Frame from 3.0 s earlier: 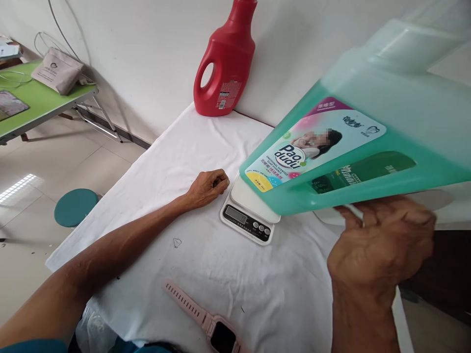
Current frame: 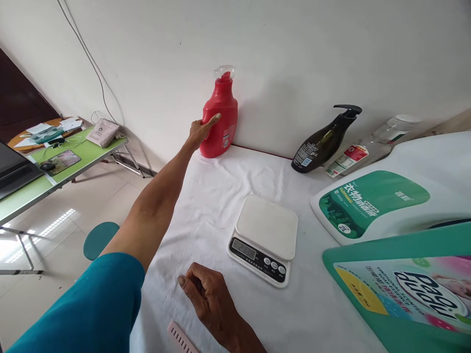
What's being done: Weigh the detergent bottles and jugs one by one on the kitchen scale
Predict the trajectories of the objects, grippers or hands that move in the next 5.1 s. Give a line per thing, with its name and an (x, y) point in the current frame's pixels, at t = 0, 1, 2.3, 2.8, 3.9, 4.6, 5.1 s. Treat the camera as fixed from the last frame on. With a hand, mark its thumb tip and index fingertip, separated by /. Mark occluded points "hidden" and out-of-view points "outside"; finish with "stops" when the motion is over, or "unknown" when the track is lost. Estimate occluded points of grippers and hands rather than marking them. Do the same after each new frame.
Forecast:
red detergent jug with clear cap: (220, 120) (281, 156) (316, 180) (316, 180) (316, 180) (316, 180) (312, 181)
left hand: (221, 114)/(205, 126) (263, 147)/(225, 174) (231, 157)/(237, 185) (231, 180)/(223, 198) (235, 185)/(224, 198) (233, 184)/(224, 197) (285, 175)/(263, 195)
right hand: (179, 277)/(194, 293) (182, 277)/(194, 290) (180, 280)/(191, 290) (179, 288)/(190, 293) (166, 319)/(178, 312) (172, 310)/(184, 308) (171, 308)/(183, 307)

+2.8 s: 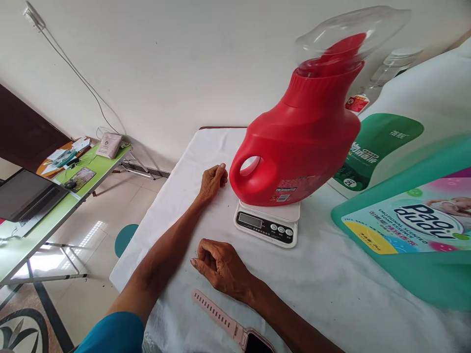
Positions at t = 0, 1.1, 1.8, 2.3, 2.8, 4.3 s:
red detergent jug with clear cap: (300, 140) (300, 140) (300, 140) (295, 142) (283, 117) (323, 108)
left hand: (226, 160)/(223, 180) (230, 164)/(225, 180) (229, 164)/(225, 179) (255, 138)/(250, 163) (268, 101)/(233, 138) (266, 121)/(259, 135)
right hand: (195, 262)/(205, 265) (188, 287)/(197, 281) (190, 278)/(201, 276) (190, 277)/(200, 275) (192, 278)/(201, 274) (192, 274)/(201, 273)

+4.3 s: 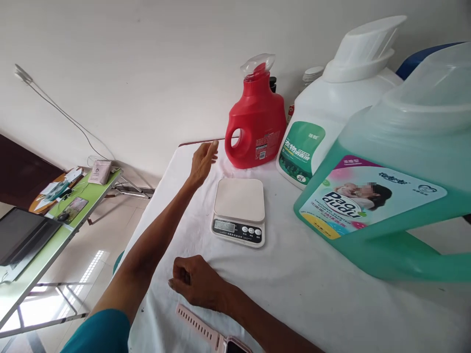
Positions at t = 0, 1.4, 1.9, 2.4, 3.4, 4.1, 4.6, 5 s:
translucent green detergent jug: (394, 191) hidden (341, 176) (315, 138) (249, 149) stops

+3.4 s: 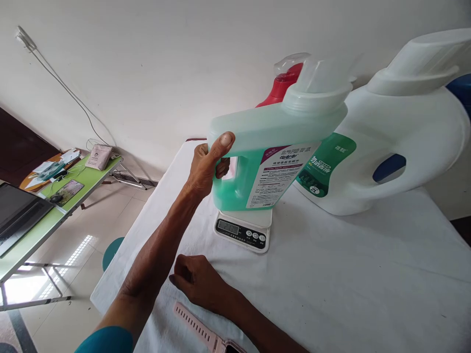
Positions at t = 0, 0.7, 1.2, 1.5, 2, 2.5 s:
left hand: (230, 128)/(224, 159) (228, 132)/(218, 163) (204, 133)/(219, 150) (193, 149)/(206, 173) (207, 170)/(204, 187) (208, 170)/(205, 188)

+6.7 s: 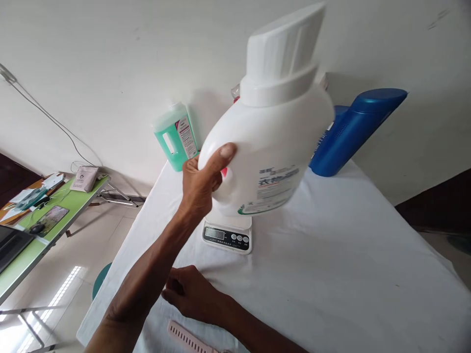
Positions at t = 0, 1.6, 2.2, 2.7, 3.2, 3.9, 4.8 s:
white detergent jug with green label: (266, 142) (231, 162) (239, 159) stops
left hand: (230, 141)/(205, 174) (171, 158)/(187, 178) (200, 191)/(194, 204) (199, 192)/(195, 204) (199, 192)/(195, 204) (199, 194)/(194, 205) (197, 163)/(197, 184)

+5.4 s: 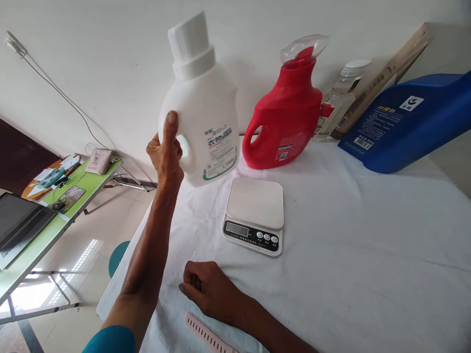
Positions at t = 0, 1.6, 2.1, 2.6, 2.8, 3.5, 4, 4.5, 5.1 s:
red detergent jug with clear cap: (285, 118) (285, 118) (288, 119) (290, 101) (277, 127) (265, 154) (270, 153) stops
left hand: (166, 113)/(165, 147) (265, 116)/(244, 111) (284, 108)/(260, 134) (270, 96)/(246, 133) (255, 122)/(227, 155) (249, 156)/(222, 179) (248, 158)/(233, 179) (197, 170)/(210, 192) (209, 179)/(211, 201)

